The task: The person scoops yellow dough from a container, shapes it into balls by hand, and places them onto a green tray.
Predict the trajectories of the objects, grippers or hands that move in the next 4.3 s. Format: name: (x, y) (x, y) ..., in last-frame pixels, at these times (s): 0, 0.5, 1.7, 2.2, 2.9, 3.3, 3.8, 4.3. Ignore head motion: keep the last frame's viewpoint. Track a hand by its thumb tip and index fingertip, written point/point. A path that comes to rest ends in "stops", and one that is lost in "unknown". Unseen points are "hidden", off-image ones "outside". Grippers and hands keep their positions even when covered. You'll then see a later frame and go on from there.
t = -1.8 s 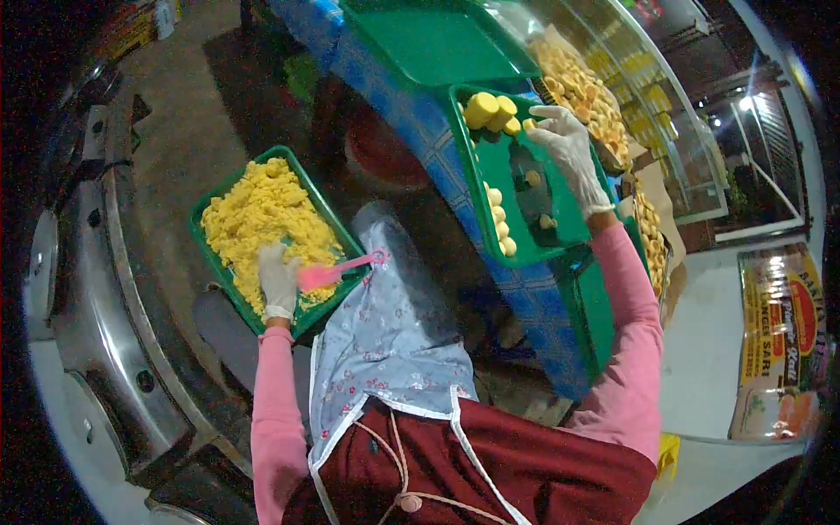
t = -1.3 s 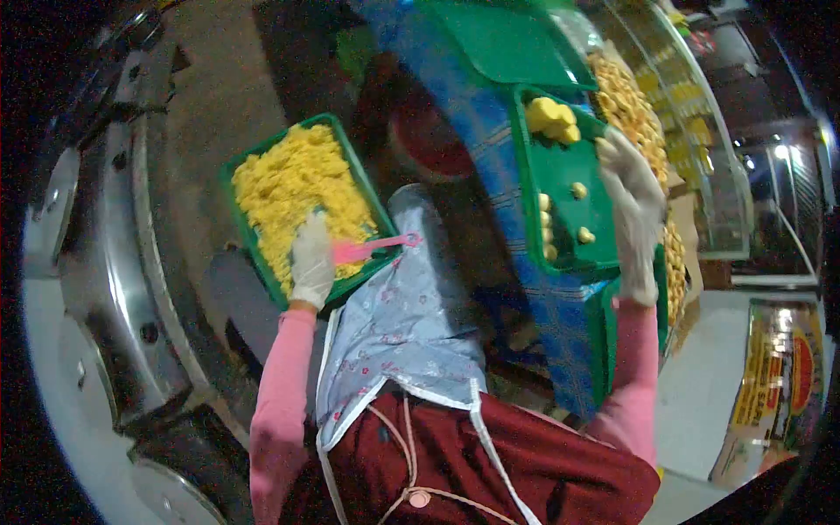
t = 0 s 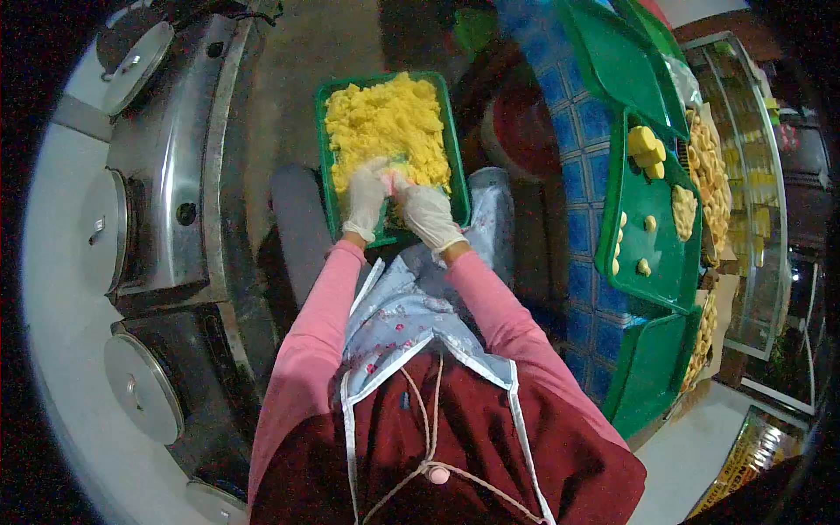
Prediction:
pink plastic spatula: (398, 185) (390, 187) (444, 205) (444, 205) (444, 205) (444, 205) (444, 205) (416, 200)
yellow dough disc: hidden (381, 182) hidden (386, 183) (396, 199) (660, 194) (659, 168) (658, 169)
left hand: (388, 184)/(385, 159) (383, 184)/(375, 172) (383, 191)/(381, 180) (372, 156)/(362, 137) (391, 186)/(382, 181) (386, 191)/(382, 163) (384, 189)/(386, 166) (383, 171)/(375, 172)
right hand: (399, 189)/(400, 181) (400, 193)/(398, 184) (381, 184)/(398, 177) (377, 187)/(382, 165) (396, 203)/(400, 164) (656, 204)/(697, 163) (667, 173)/(694, 149) (437, 216)/(438, 206)

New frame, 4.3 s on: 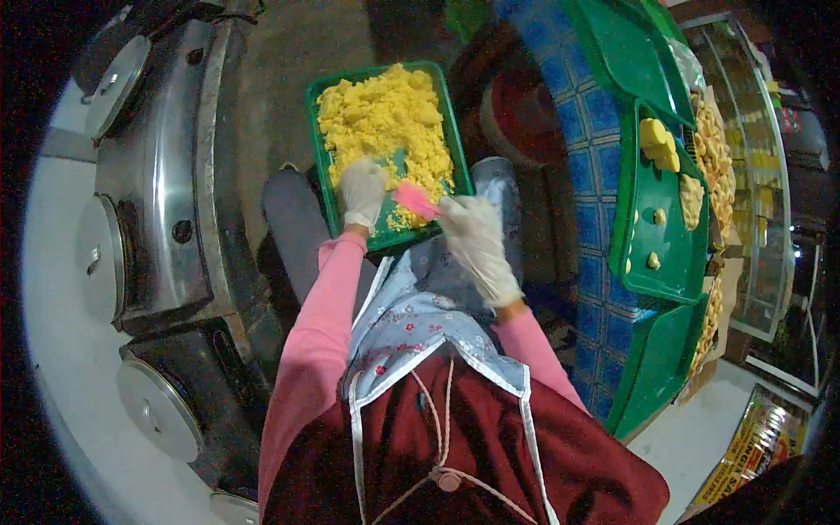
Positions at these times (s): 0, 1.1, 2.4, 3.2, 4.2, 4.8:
pink plastic spatula: (420, 202) (396, 202) (384, 191) (377, 195) (450, 203) (450, 203)
small green ring mold: hidden (384, 177) (373, 187) (373, 189) hidden (370, 207)
left hand: (382, 169)/(374, 169) (384, 188)/(377, 163) (377, 193)/(367, 176) (377, 199)/(369, 174) (378, 202)/(373, 191) (380, 208)/(369, 196)
right hand: (443, 217)/(443, 205) (411, 195)/(408, 188) (388, 204)/(383, 188) (388, 189)/(395, 192) (380, 193)/(391, 182) (386, 184)/(391, 165)

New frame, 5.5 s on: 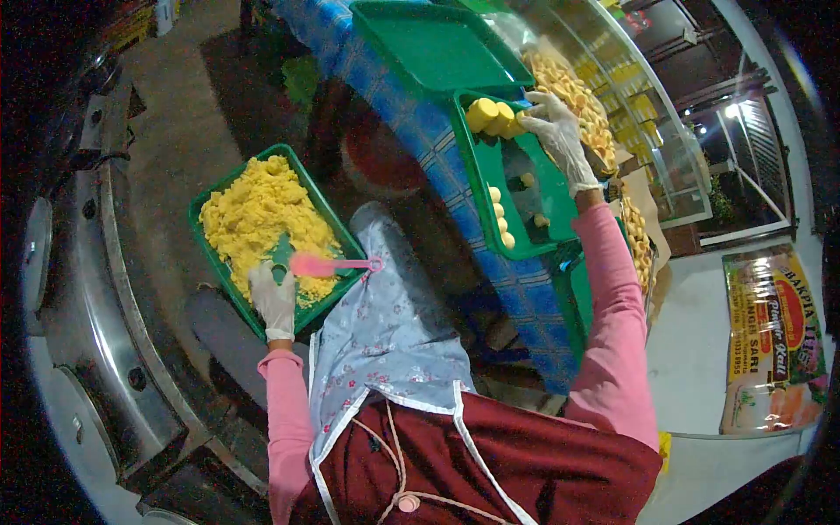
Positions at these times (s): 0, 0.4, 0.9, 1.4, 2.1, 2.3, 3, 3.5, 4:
pink plastic spatula: (328, 265) (328, 265) (328, 265) (304, 265) (272, 260) (279, 264) (291, 262) (272, 263) (299, 259)
left hand: (288, 273)/(271, 263) (287, 273)/(270, 263) (279, 271)/(265, 259) (287, 225)/(289, 221) (280, 268)/(269, 257) (281, 270)/(266, 258) (280, 254)/(278, 256) (277, 255)/(266, 255) (288, 274)/(275, 254)
right hand: (523, 119)/(529, 98) (516, 135)/(536, 95) (530, 189)/(536, 149) (321, 269)/(317, 256) (289, 266)/(281, 250) (294, 270)/(292, 261) (300, 260)/(308, 259) (285, 265)/(283, 259) (309, 261)/(305, 253)

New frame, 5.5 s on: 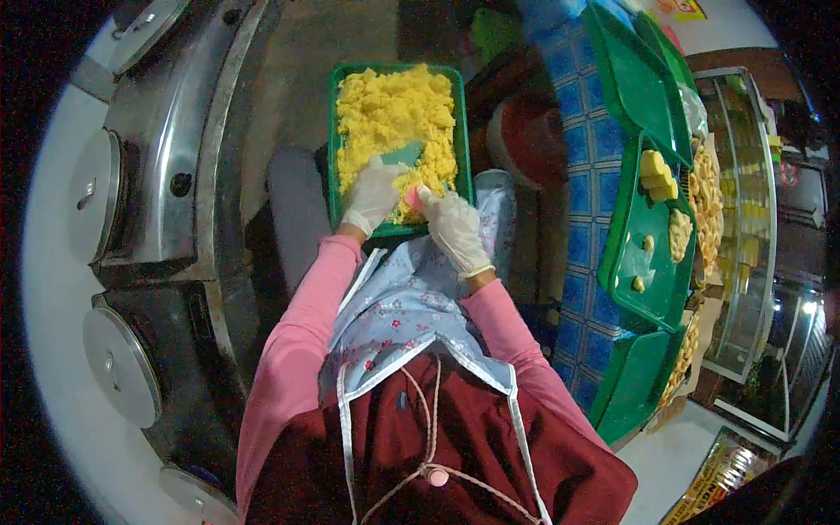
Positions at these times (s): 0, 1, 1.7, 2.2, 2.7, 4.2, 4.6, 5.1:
pink plastic spatula: (416, 199) (461, 226) (461, 226) (461, 226) (461, 226) (389, 169) (415, 186) (396, 192)
small green ring mold: hidden (368, 196) (364, 190) (383, 177) (393, 173) hidden (392, 174) (385, 175)
yellow dough disc: hidden (387, 177) (401, 171) (412, 166) (406, 168) hidden (392, 174) (385, 175)
left hand: (396, 193)/(399, 170) (376, 202)/(362, 189) (371, 192)/(360, 184) (393, 181)/(381, 161) (388, 184)/(389, 163) (388, 184)/(386, 162) (394, 183)/(394, 159) (393, 177)/(381, 168)
right hand: (429, 202)/(431, 198) (386, 178)/(389, 159) (386, 187)/(373, 171) (429, 160)/(412, 150) (404, 171)/(405, 154) (395, 185)/(397, 163) (423, 188)/(424, 181) (400, 201)/(402, 193)

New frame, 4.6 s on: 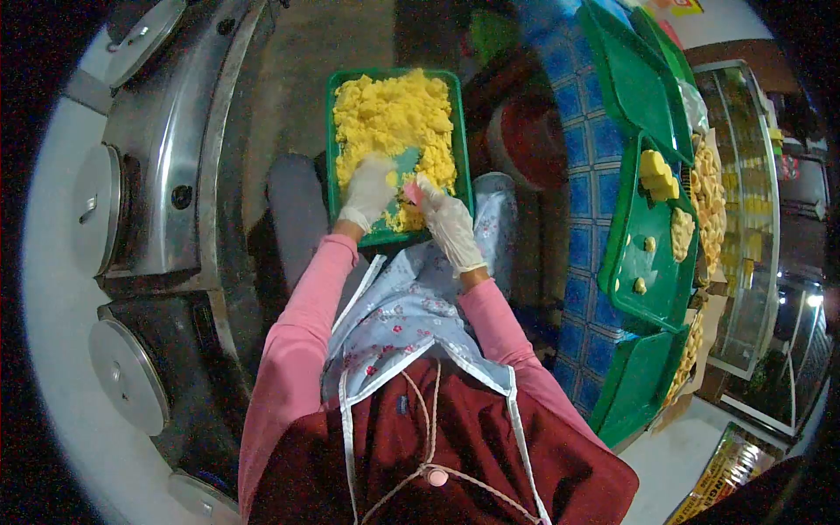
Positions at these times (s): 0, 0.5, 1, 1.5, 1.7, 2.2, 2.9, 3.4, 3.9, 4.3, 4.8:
pink plastic spatula: (413, 193) (395, 199) (401, 168) (394, 160) (393, 164) (392, 171) (391, 183) (393, 203) (449, 199) stops
small green ring mold: (391, 180) (384, 182) (387, 179) (386, 179) (387, 181) (388, 187) (380, 185) (386, 186) (375, 193) (366, 200) hidden
yellow dough disc: (391, 180) (384, 182) (385, 180) (386, 179) (387, 181) (388, 187) (387, 186) (386, 186) (384, 188) (382, 189) (431, 182)
left hand: (393, 189)/(393, 165) (392, 184)/(380, 175) (390, 187)/(384, 170) (388, 185)/(384, 162) (392, 186)/(383, 164) (393, 196)/(381, 175) (384, 185)/(380, 175) (382, 191)/(384, 174) (382, 195)/(382, 188) (372, 204)/(361, 188) (390, 142)/(382, 131)
right hand: (421, 195)/(423, 187) (400, 207)/(401, 199) (399, 169)/(405, 170) (396, 157)/(402, 168) (398, 159)/(401, 164) (400, 166)/(394, 163) (413, 195)/(405, 170) (404, 206)/(405, 193) (384, 186)/(399, 177) (386, 191)/(391, 169) (423, 199)/(437, 167)

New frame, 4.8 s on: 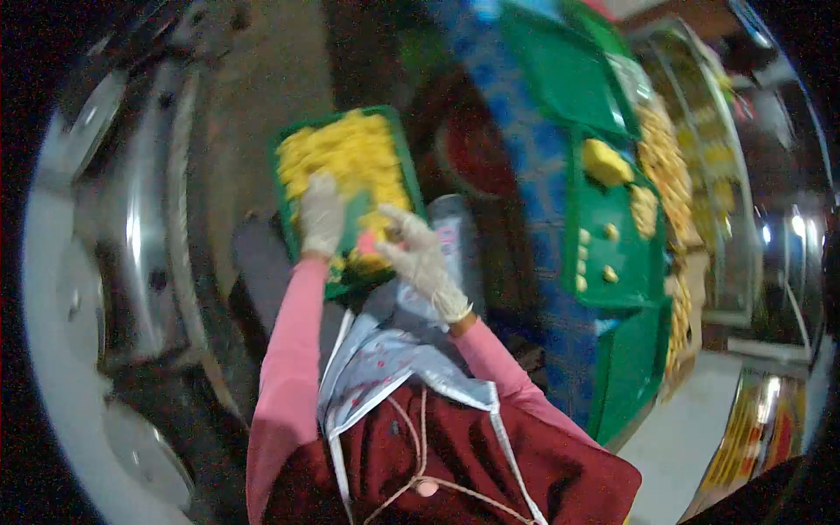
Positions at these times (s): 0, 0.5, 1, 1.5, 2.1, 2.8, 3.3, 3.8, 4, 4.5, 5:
pink plastic spatula: (371, 243) (371, 243) (371, 243) (383, 243) (335, 219) (440, 279) (471, 264) (478, 82) (485, 88) (480, 89) outside
yellow dough disc: (382, 226) (629, 206) (629, 177) stops
green tray with dough balls and discs: (618, 223) (618, 223) (618, 223) (618, 223) (618, 223) (618, 223) (618, 223) (614, 189) (613, 179) stops
left hand: (339, 191)/(329, 181) (351, 224)/(338, 199) (353, 236)/(345, 203) (339, 211)/(333, 216) (337, 214)/(337, 218) (331, 216)/(328, 204) (334, 220)/(330, 206) (341, 227)/(336, 206) (342, 226)/(335, 202) (341, 227)/(333, 205) (340, 228)/(331, 208)
right hand: (377, 244)/(384, 210) (626, 211)/(638, 186) (649, 229)/(654, 205) (406, 243)/(399, 233) (355, 231)/(348, 221) (482, 300)/(460, 265) (511, 285)/(483, 248) (516, 101)/(488, 85) (515, 108)/(491, 83) (469, 112)/(505, 86) (481, 8)/(497, 14)

